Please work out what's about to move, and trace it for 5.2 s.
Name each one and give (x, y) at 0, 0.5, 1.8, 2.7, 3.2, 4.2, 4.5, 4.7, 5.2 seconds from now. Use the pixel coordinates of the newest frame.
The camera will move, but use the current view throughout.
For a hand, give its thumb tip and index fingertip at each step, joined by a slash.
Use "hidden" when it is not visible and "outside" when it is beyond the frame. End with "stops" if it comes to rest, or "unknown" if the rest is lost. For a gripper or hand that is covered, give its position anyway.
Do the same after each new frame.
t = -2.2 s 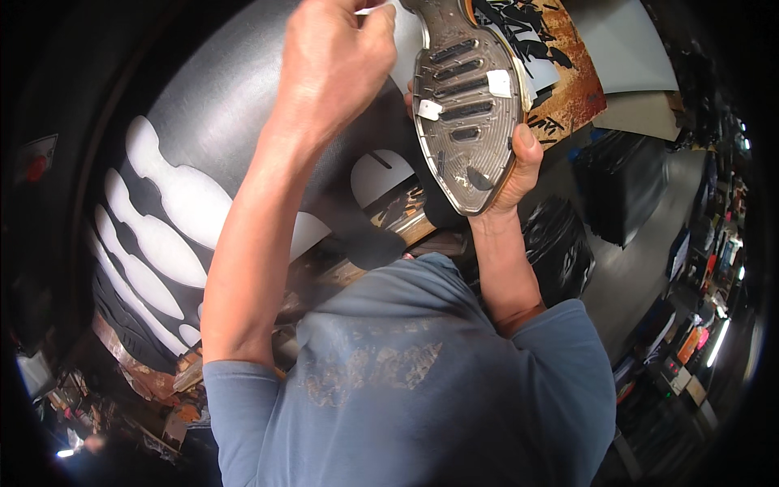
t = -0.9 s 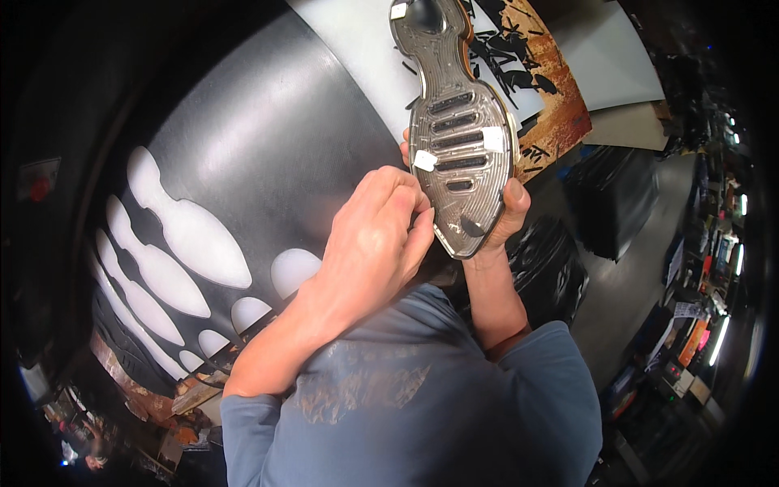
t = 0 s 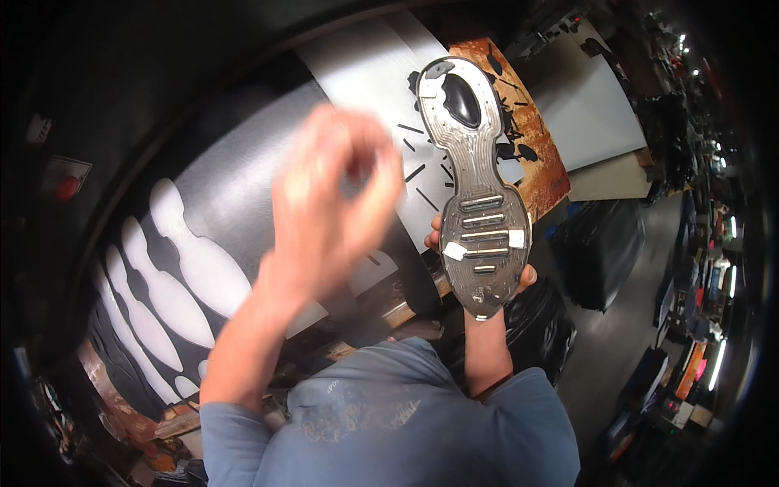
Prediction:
orange sole-shaped cutting die: (478, 195) (430, 188) (229, 205) (234, 215) (253, 237) (269, 252) stops
black sheet with cutouts: (243, 207) (243, 207) (243, 207) (222, 355) (231, 359) (238, 358) (244, 361) (246, 359) (235, 357)
white cutting board: (371, 110) (371, 110) (371, 110) (401, 157) (419, 172) (429, 177) (431, 178) (431, 176) (428, 169)
left hand: (380, 162)/(383, 151) (338, 242)/(323, 197) (247, 270)/(229, 247) (296, 359)/(286, 357) (297, 343)/(293, 365) (298, 348)/(305, 344) (298, 354)/(308, 356) (298, 355)/(309, 357) (299, 337)/(292, 355)
right hand: (532, 274)/(469, 193) (479, 270)/(452, 196) (263, 251)/(249, 204) (332, 270)/(328, 254) (322, 278)/(326, 259) (305, 297)/(317, 259) (301, 295)/(318, 258) (302, 290)/(319, 255) (321, 293)/(326, 261)

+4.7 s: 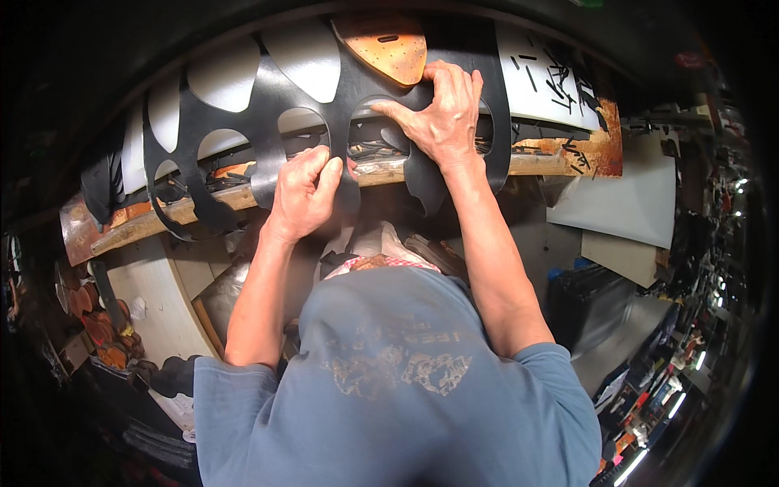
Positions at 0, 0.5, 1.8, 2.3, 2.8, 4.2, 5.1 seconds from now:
orange sole-shaped cutting die: (385, 43) (385, 39) (385, 39) (385, 39) (356, 23) (442, 13) (447, 16)
black sheet with cutouts: (302, 101) (291, 97) (401, 128) (361, 75) (317, 95) (275, 89) (275, 89)
white cutting board: (538, 79) (537, 74) (555, 100) (547, 81) (522, 36) stops
black slotted sole cutout: hidden hidden hidden hidden hidden outside (262, 18)
left hand: (337, 163)/(346, 174) (347, 148)/(327, 163) (337, 121)/(329, 120) (326, 125)/(312, 146) (304, 122)/(287, 145) (425, 91)/(426, 56) (203, 72)/(220, 70)
right hand: (378, 105)/(424, 75) (403, 110)/(432, 79) (513, 116)/(512, 130) (518, 115)/(516, 125) (343, 91)/(374, 27) (458, 38)/(441, 21) (474, 48)/(449, 31)

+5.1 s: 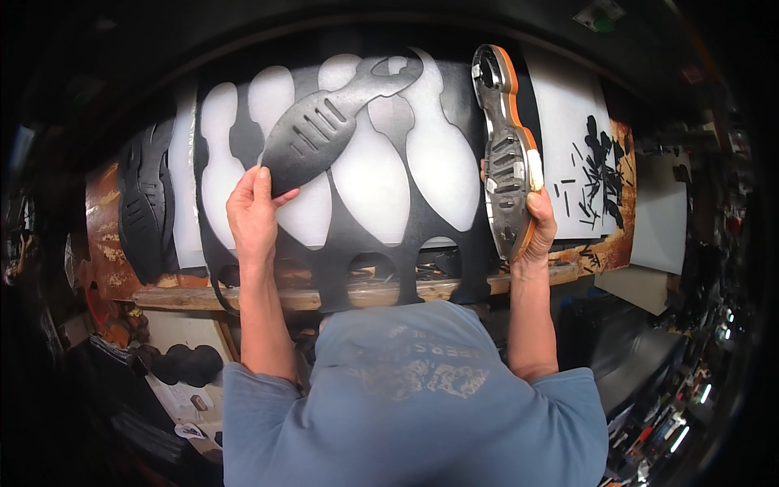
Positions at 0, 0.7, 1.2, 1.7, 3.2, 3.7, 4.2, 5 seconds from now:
orange sole-shaped cutting die: (509, 149) (509, 151) (513, 127) (505, 125) hidden hidden (503, 175) (497, 119)
black sheet with cutouts: (341, 219) (341, 219) (341, 219) (341, 219) (383, 230) (379, 221) (379, 185) (381, 185)
white cutting board: (566, 140) (566, 140) (566, 140) (566, 140) (559, 221) (573, 218) (578, 220) (582, 157)
black slotted sole cutout: (326, 119) (160, 189) stops
left hand: (263, 167)/(278, 162) (213, 165)/(198, 145) (341, 146)/(333, 115) (343, 144)/(336, 113) (385, 248)/(375, 258) (387, 246)/(373, 257) (393, 253)/(377, 262) (406, 212)/(400, 215)
right hand: (529, 196)/(505, 153) (530, 194)/(503, 158) (497, 180)/(522, 136) (495, 157)/(522, 118) (600, 208)/(592, 206) (535, 235)/(536, 240) (536, 237)/(536, 244) (479, 177)/(521, 132)

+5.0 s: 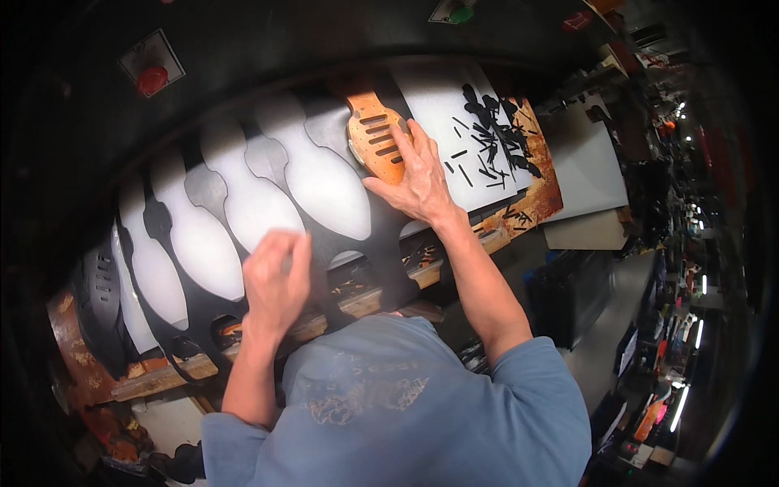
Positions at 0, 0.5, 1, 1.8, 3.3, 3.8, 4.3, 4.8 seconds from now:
orange sole-shaped cutting die: (371, 124) (376, 116) (460, 114) (512, 120) (404, 145) (404, 145) (404, 145) (400, 140)
black sheet with cutouts: (292, 225) (281, 253) stops
black slotted sole cutout: hidden hidden (473, 148) (497, 132) hidden hidden hidden hidden
pile of black scraps: (495, 134) (495, 134) (495, 134) (495, 134) (501, 136) (514, 136) (520, 127) (524, 133)
left hand: (303, 240)/(298, 245) (344, 145)/(337, 120) (337, 145)/(330, 122) (330, 145)/(328, 122) (325, 144)/(326, 123) stops
right hand: (370, 184)/(396, 128) (384, 177)/(388, 117) (509, 188)/(471, 126) (532, 134)/(502, 115) (442, 140)/(436, 115) (458, 120)/(467, 108) (467, 146)/(473, 134) (398, 188)/(413, 141)

